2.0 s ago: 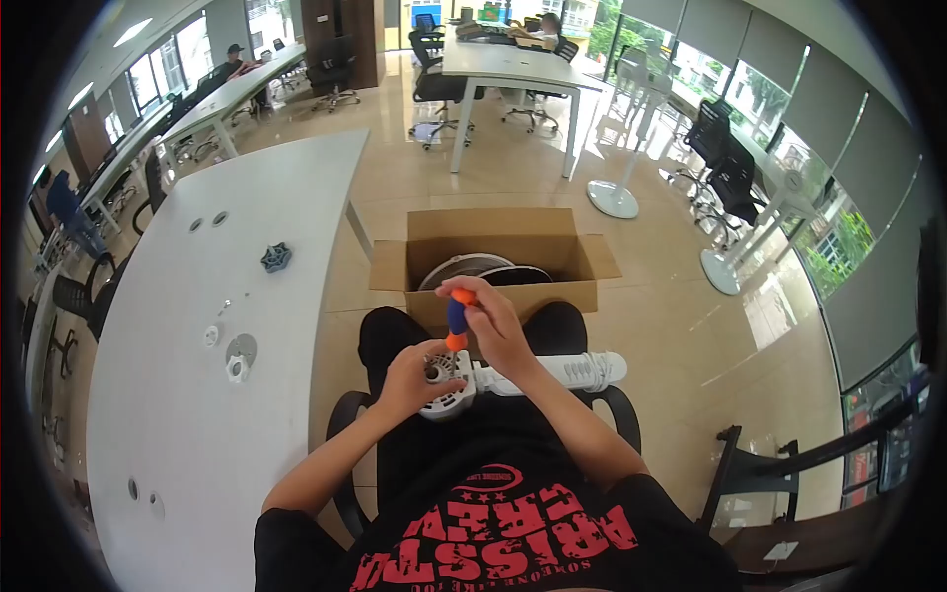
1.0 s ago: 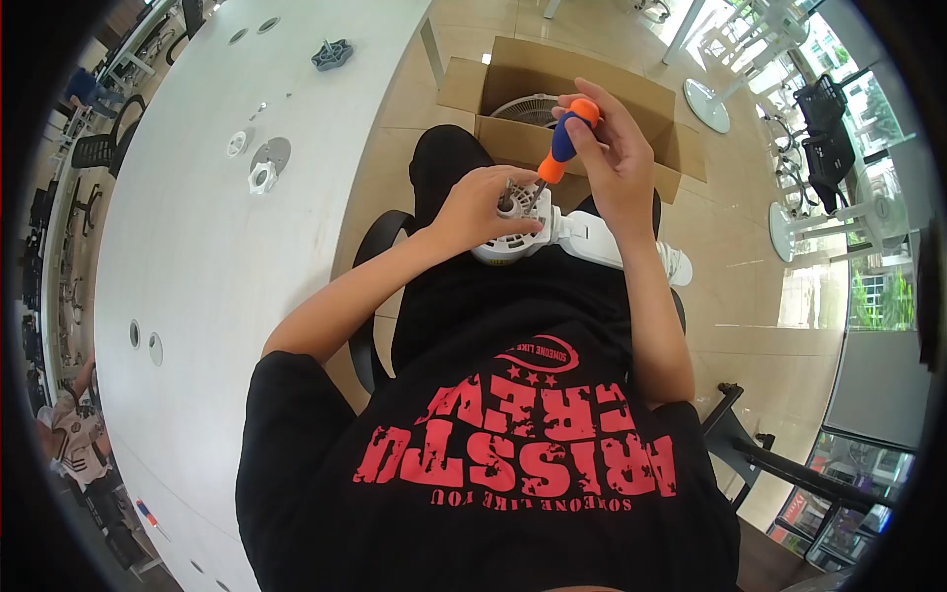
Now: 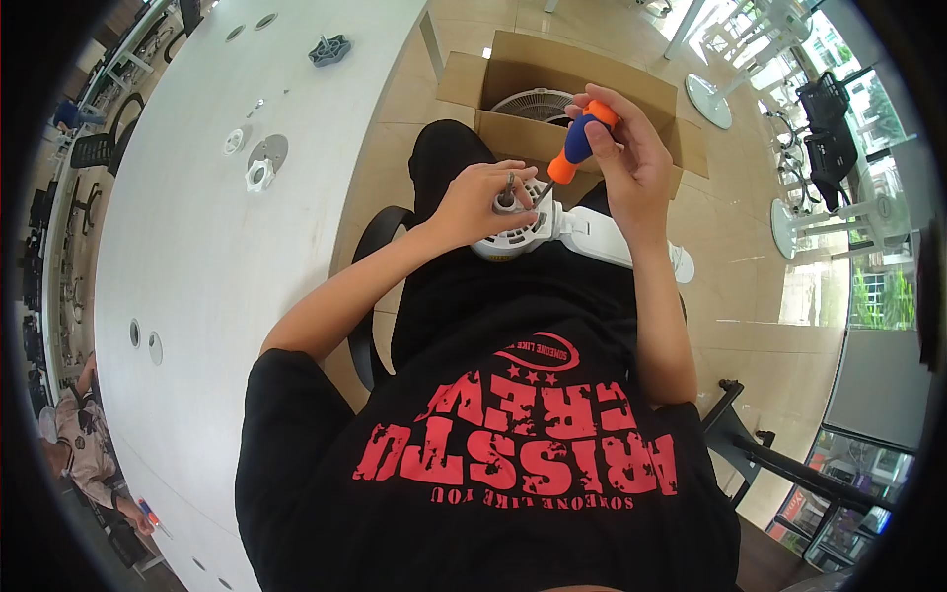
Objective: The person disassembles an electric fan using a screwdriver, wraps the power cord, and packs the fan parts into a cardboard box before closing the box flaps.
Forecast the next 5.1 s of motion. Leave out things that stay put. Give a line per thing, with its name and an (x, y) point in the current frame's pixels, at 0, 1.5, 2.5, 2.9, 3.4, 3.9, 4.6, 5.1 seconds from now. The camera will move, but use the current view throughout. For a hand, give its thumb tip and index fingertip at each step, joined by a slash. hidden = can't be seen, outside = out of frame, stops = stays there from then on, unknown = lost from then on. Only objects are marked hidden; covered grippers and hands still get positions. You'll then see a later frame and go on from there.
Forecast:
orange and blue screwdriver: (571, 154) (561, 158) (555, 144) (551, 138) (564, 139) (575, 143) (550, 173) (549, 173)
left hand: (529, 219)/(521, 205) (529, 209)/(525, 194) (534, 199)/(534, 183) (533, 205)/(525, 181) (529, 236)/(535, 176) (504, 253)/(532, 164) (502, 253)/(534, 176) (497, 251)/(536, 161)
right hand: (589, 123)/(587, 90) (568, 132)/(573, 94) (532, 173)/(536, 138) (533, 176)/(535, 141) (536, 179)/(540, 146) (539, 181)/(543, 144) (518, 205)/(518, 171) (517, 202)/(516, 169)

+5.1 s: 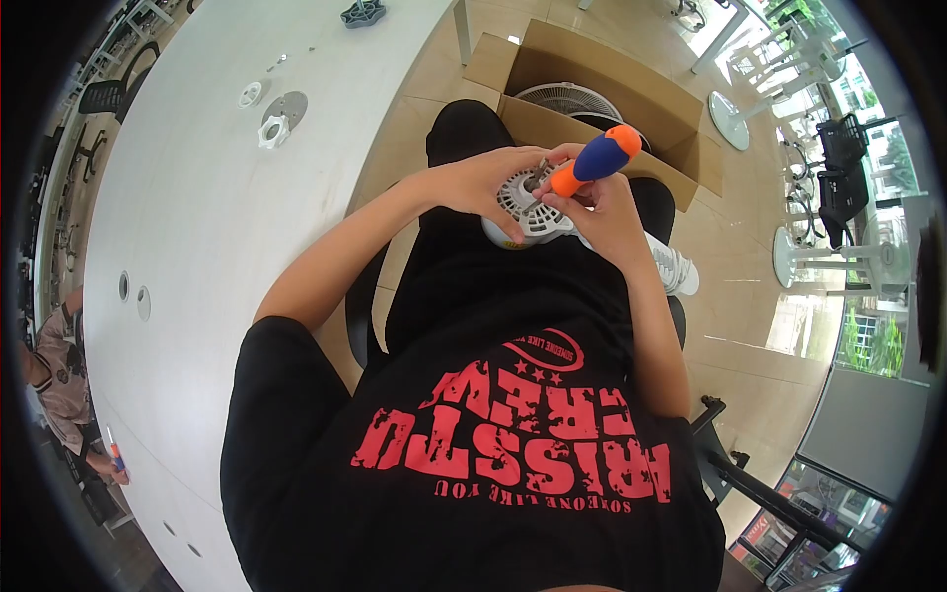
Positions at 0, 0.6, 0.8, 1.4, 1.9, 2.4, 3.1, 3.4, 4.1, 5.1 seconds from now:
orange and blue screwdriver: (583, 170) (574, 161) (575, 162) (573, 163) (565, 154) (557, 161) stops
left hand: (517, 241)/(568, 156) (519, 243)/(569, 162) (521, 242)/(567, 166) (518, 238)/(566, 167) (522, 241)/(558, 174) stops
right hand: (546, 195)/(550, 161) (541, 192)/(547, 161) (541, 194)/(548, 161) (549, 181)/(558, 152) (544, 160)/(587, 99) (565, 145)/(573, 109) (575, 132)/(573, 93) (579, 127)/(572, 106) (583, 125)/(579, 101) (580, 126)/(572, 110)

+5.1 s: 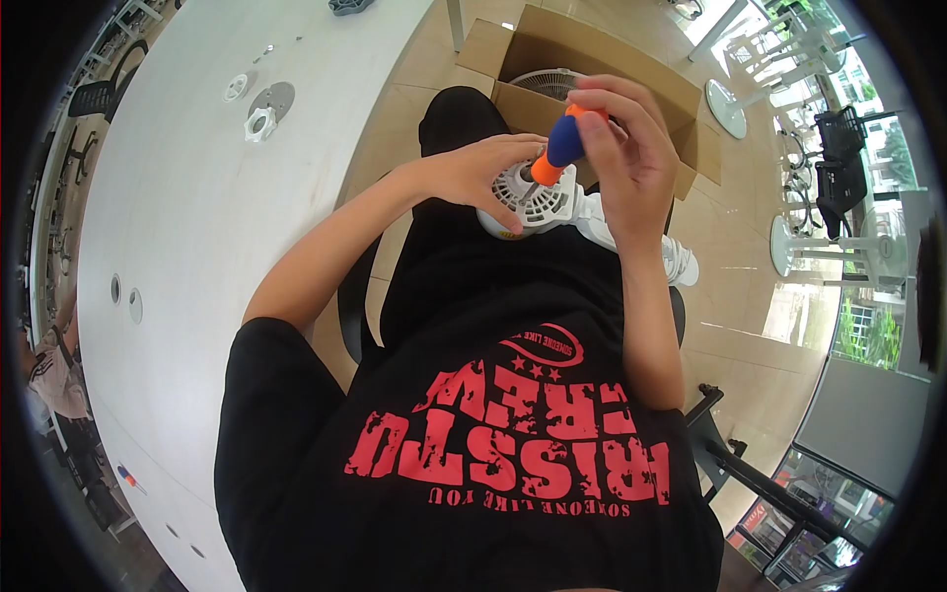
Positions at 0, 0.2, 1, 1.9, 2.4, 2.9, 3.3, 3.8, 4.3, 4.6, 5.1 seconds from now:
orange and blue screwdriver: (559, 152) (559, 145) (563, 150) (565, 147) (572, 146) (564, 144) (566, 146) (571, 137) (583, 138) (585, 141) (587, 151)
left hand: (520, 232)/(557, 161) (520, 232)/(558, 160) (530, 194)/(554, 162) (523, 187)/(533, 176) (525, 195)/(545, 186) (526, 197)/(540, 189) (529, 201)/(539, 191) (529, 198)/(538, 191) (537, 207)/(535, 194) (534, 204)/(533, 193) (530, 212)/(540, 196)
right hand: (584, 114)/(576, 97) (588, 110)/(575, 94) (594, 114)/(579, 88) (589, 114)/(585, 92) (607, 111)/(592, 89) (580, 117)/(580, 86) (578, 121)/(586, 82) (584, 124)/(590, 93) (592, 126)/(602, 83) (575, 134)/(595, 93) (610, 129)/(605, 94)

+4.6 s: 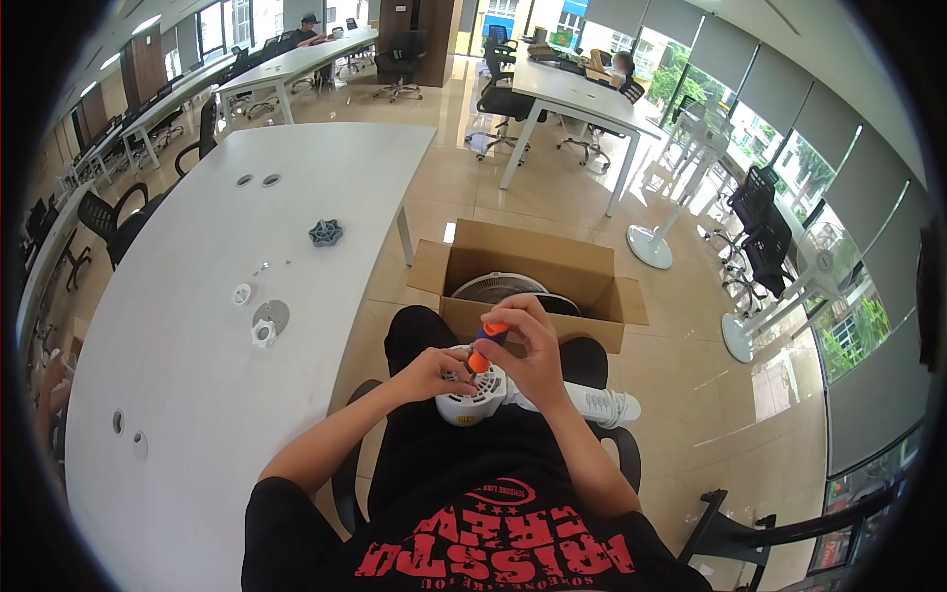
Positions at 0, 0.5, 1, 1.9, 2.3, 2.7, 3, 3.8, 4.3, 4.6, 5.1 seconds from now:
orange and blue screwdriver: (484, 349) (488, 354) (487, 352) (547, 368) (542, 387) (543, 387) (541, 389) (539, 389) (541, 385) (558, 301) (499, 314)
left hand: (473, 395)/(471, 388) (470, 401)/(475, 389) (471, 399)/(463, 391) (468, 389)/(462, 382) (429, 333)/(427, 331) (306, 287)/(305, 285) (299, 280)/(302, 277) (387, 287)/(386, 251) (466, 409)/(458, 343) stops
right hand: (477, 346)/(485, 317) (501, 336)/(492, 315) (490, 334)/(496, 312) (521, 320)/(514, 317) (500, 360)/(497, 354) (504, 362)/(501, 355) (501, 367)/(501, 358) (501, 366)/(501, 357) (504, 363)/(502, 353) (567, 243)/(559, 246) (523, 267)/(517, 264)

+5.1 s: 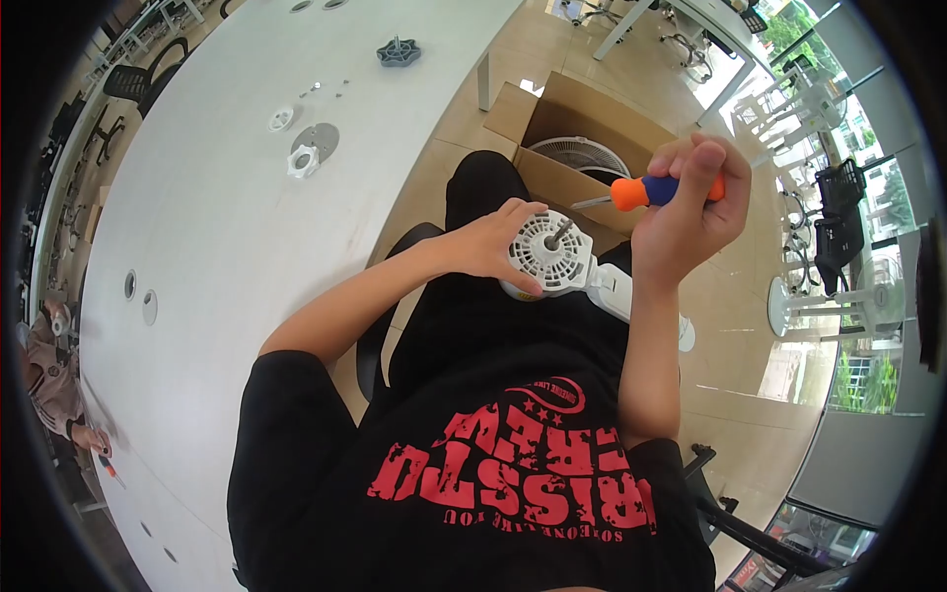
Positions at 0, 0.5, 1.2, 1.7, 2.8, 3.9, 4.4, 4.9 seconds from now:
orange and blue screwdriver: (651, 191) (567, 202) (557, 201) (560, 194) (565, 192) (581, 199) stops
left hand: (535, 295)/(543, 208) (535, 299)/(541, 211) (534, 300)/(538, 213) (534, 299)/(536, 216) (536, 297)/(551, 206) (536, 284)/(553, 212) (531, 255)/(554, 217) (532, 255)/(557, 217)
right hand: (707, 145)/(690, 137) (561, 151)/(559, 154) (547, 153)/(547, 154) (551, 155)/(569, 144) (560, 167)/(567, 137) (590, 165)/(584, 149) stops

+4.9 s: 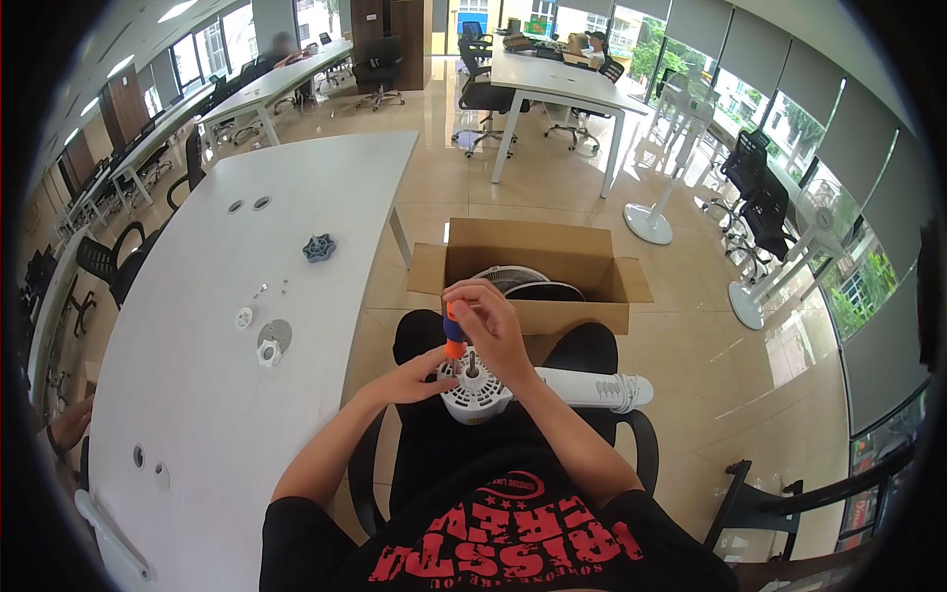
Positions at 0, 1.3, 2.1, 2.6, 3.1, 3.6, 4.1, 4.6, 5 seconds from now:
left hand: (457, 384)/(468, 348) (456, 385)/(463, 369) (454, 389)/(468, 354) (456, 386)/(463, 369) (456, 385)/(463, 368) (452, 389)/(467, 357) (453, 387)/(467, 361) (454, 387)/(456, 377) (456, 386)/(456, 377)

